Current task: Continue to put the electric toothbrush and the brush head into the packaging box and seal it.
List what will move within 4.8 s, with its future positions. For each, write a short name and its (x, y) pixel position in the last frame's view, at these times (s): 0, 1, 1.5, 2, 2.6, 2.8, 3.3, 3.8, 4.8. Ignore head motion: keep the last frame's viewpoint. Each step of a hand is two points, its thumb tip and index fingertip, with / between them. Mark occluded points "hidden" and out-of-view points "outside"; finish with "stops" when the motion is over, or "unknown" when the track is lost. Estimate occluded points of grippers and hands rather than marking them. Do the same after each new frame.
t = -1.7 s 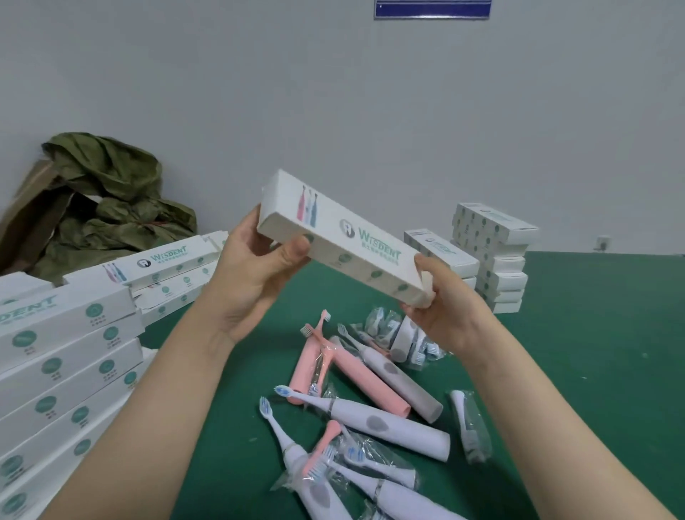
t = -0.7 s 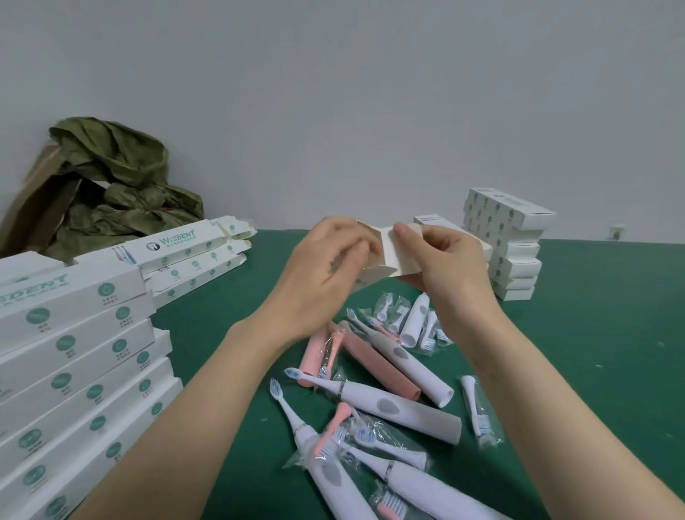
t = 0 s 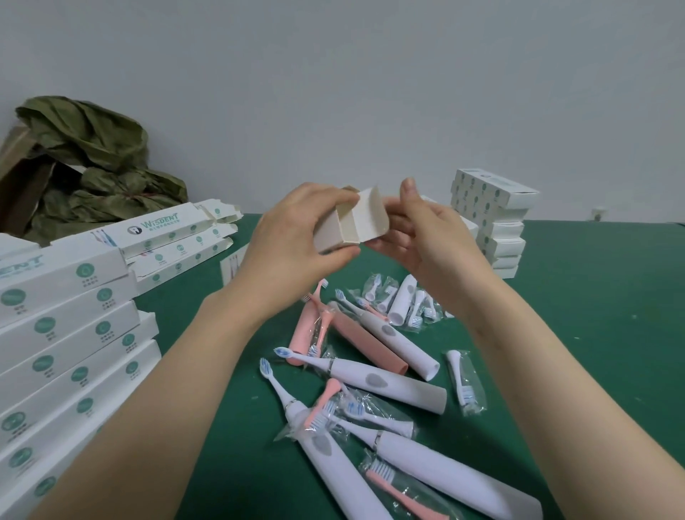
white toothbrush box: (316, 238) (251, 285) (344, 247) (312, 251) (331, 244) (333, 246) (334, 241) (338, 241) (345, 240)
white electric toothbrush: (396, 341) (418, 186) (373, 231) (336, 227) (349, 246) (349, 246) (348, 246) (347, 246) hidden
wrapped white brush head: (416, 308) (416, 308) (416, 308) (413, 315) (382, 223) (371, 206) hidden hidden hidden
wrapped white brush head: hidden (458, 297) (458, 297) (458, 297) (458, 297) (458, 297) (458, 297) (452, 297) (379, 187)
left hand: (356, 245)/(356, 193) (313, 259)/(300, 222) (370, 258)/(364, 211) (354, 238)/(338, 189) (361, 260)/(344, 206) (365, 263)/(352, 210) (356, 256)/(347, 204) (362, 263)/(344, 207) (376, 263)/(358, 205)
right hand: (393, 186)/(365, 209) (480, 151)/(465, 170) (381, 207)/(366, 206) (422, 305)/(403, 308) (371, 224)/(388, 211) (353, 212)/(364, 200) (354, 228)/(346, 218) (453, 304)/(467, 300) (357, 216)/(356, 219)

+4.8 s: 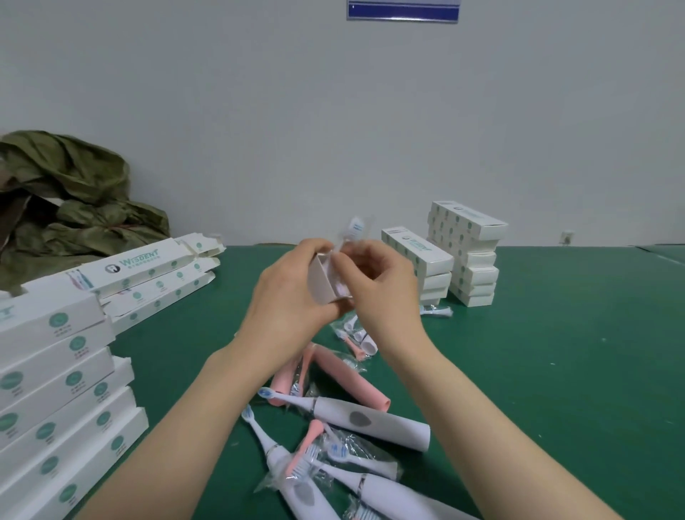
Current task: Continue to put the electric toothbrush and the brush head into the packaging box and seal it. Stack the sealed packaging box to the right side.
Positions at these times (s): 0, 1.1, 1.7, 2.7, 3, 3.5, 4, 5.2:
white toothbrush box: (324, 279) (327, 273) (315, 279) (319, 305) (377, 216) (422, 239) stops
white toothbrush box: (157, 288) (157, 288) (157, 288) (157, 288) (157, 288) (157, 288) (157, 288) (140, 285)
left hand: (354, 300)/(336, 245) (358, 293)/(330, 232) (341, 273)/(337, 263) (332, 328)/(336, 273) (297, 317)/(284, 284) (265, 345)/(263, 338) (268, 348)/(265, 339) (193, 283)/(138, 230)
right hand: (335, 256)/(333, 259) (361, 263)/(369, 244) (350, 260)/(317, 255) (326, 325)/(335, 251) (387, 233)/(419, 206) (426, 249)/(460, 237) (418, 256)/(451, 249) (301, 312)/(305, 296)

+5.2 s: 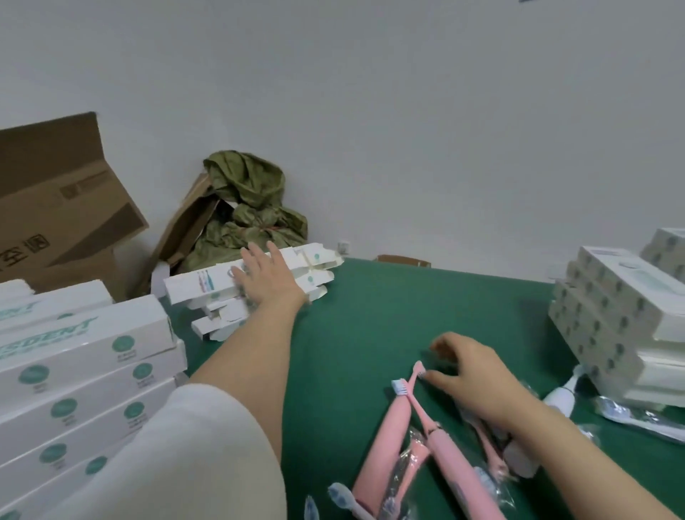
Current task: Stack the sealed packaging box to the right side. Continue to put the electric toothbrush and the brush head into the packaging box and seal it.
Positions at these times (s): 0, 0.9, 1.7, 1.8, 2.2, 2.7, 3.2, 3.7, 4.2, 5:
white toothbrush box: (257, 297) (352, 313) (364, 331) (375, 341) (403, 356) (418, 351) (471, 324) (424, 308) (428, 317) (466, 343)
white toothbrush box: (241, 274) (367, 361) (397, 465) stops
white toothbrush box: (252, 316) (299, 334) (324, 330) (335, 340) (363, 355) (275, 400) stops
white toothbrush box: hidden hidden (346, 298) (355, 308) (378, 318) (282, 365) stops
white toothbrush box: (230, 316) (285, 297) (266, 298) stops
left hand: (307, 301)/(266, 240) (391, 322)/(331, 283) (342, 307)/(313, 294) (352, 315)/(320, 302) (373, 311)/(351, 317) (403, 368)/(406, 326) (407, 350)/(380, 277) (466, 323)/(443, 249) (472, 281)/(481, 272) (525, 342)/(527, 288)
right hand: (419, 368)/(428, 345) (431, 378)/(435, 368) (433, 372)/(434, 364) (434, 373)/(437, 371) (491, 350)/(487, 363) (470, 332)/(470, 358) (513, 309)/(508, 309) (495, 256)/(478, 236) (481, 256)/(447, 221) (520, 247)/(466, 244)

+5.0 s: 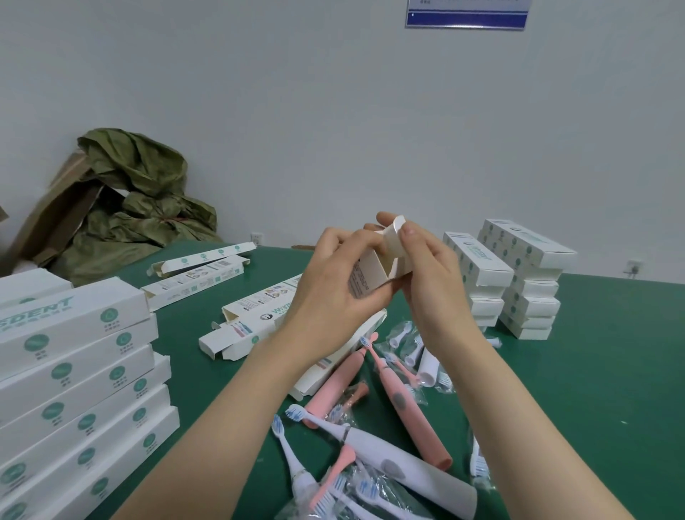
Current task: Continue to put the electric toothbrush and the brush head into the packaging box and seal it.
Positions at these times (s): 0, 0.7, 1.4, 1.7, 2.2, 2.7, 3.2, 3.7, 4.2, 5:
white toothbrush box: (369, 268) (356, 271) (346, 247) (363, 286) (359, 275) (358, 272) (324, 272) (272, 301) (260, 302) (319, 262)
pink electric toothbrush: (408, 409) (408, 409) (408, 409) (408, 409) (408, 409) (408, 409) (408, 409) (406, 369) (444, 228) (340, 258)
left hand: (400, 280)/(400, 248) (385, 274)/(367, 249) (322, 226)/(288, 178) (381, 306)/(365, 233) (398, 281)/(383, 250) (392, 289)/(372, 257) (346, 272)/(349, 232) (331, 290)/(334, 251) (327, 287)/(322, 241) (345, 266)/(334, 221)
right hand: (397, 226)/(368, 224) (368, 248)/(371, 214) (406, 267)/(398, 278) (390, 251)/(411, 246) (395, 255)/(384, 248) (396, 248)/(384, 242) (382, 363)/(410, 371) (392, 380)/(428, 399) (482, 217)/(499, 196) (419, 257)/(404, 267)

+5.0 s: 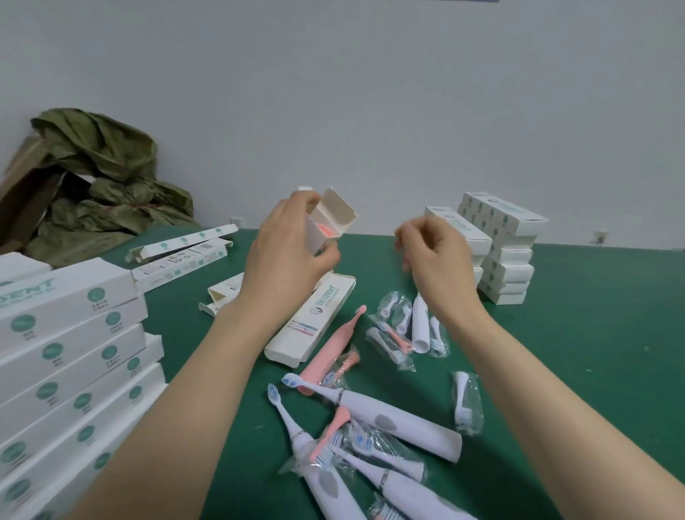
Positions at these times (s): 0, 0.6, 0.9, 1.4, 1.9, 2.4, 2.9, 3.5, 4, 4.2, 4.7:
white toothbrush box: (305, 236) (293, 262) (310, 266) (318, 256) (313, 256) (291, 250) (311, 262) (317, 266) (321, 263) (328, 262) (332, 255)
pink electric toothbrush: (326, 229) (320, 249) hidden hidden hidden (310, 249) hidden hidden hidden hidden (350, 254)
wrapped pink brush head: (393, 336) (389, 287) (349, 215) (342, 222) hidden hidden hidden hidden hidden hidden hidden
wrapped pink brush head: (344, 368) (344, 368) (344, 368) (344, 368) (344, 368) (339, 370) (361, 223) (350, 224) hidden hidden hidden
left hand: (331, 239)/(318, 195) (326, 260)/(316, 217) (344, 264)/(341, 219) (347, 263)/(339, 217) (349, 259)/(333, 207) (312, 255)/(297, 212) (336, 267)/(333, 234) (353, 273)/(349, 227) (355, 269)/(349, 226) (354, 272)/(353, 226) (376, 259)/(344, 195)
right hand: (402, 227)/(388, 237) (382, 277)/(380, 269) (357, 213)/(363, 204) (332, 227)/(333, 224) (331, 229)/(321, 237) (354, 363)/(341, 356) (336, 250)/(332, 246) (334, 234)/(338, 230) (340, 238)/(333, 236) (351, 237)/(337, 235) (380, 229)/(365, 250)

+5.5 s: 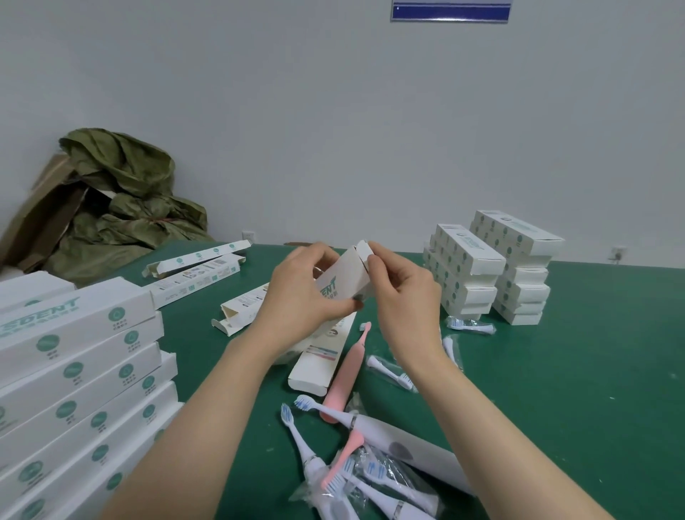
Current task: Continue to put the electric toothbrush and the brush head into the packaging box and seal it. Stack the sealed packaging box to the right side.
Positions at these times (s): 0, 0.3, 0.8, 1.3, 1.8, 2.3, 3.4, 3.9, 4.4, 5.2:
white toothbrush box: (334, 284) (336, 281) (309, 277) (462, 194) (471, 234) stops
white toothbrush box: (323, 351) (323, 351) (323, 351) (323, 351) (323, 337) (324, 340) (343, 246) (380, 253) (364, 282) (373, 284)
left hand: (362, 300)/(345, 267) (366, 297)/(352, 266) (343, 293)/(345, 240) (340, 321)/(340, 300) (333, 343)/(333, 329) (353, 347)/(317, 336) (333, 238)/(298, 206) (385, 284)/(382, 259) (382, 273)/(372, 250) (391, 292)/(381, 255)
right hand: (372, 258)/(357, 256) (374, 257)/(364, 240) (356, 304)/(354, 226) (448, 223)/(495, 216) (466, 242)/(508, 237) (442, 278)/(466, 267) (376, 283)/(390, 321) (384, 242)/(354, 241) (383, 251)/(363, 227) (389, 254)/(379, 230)

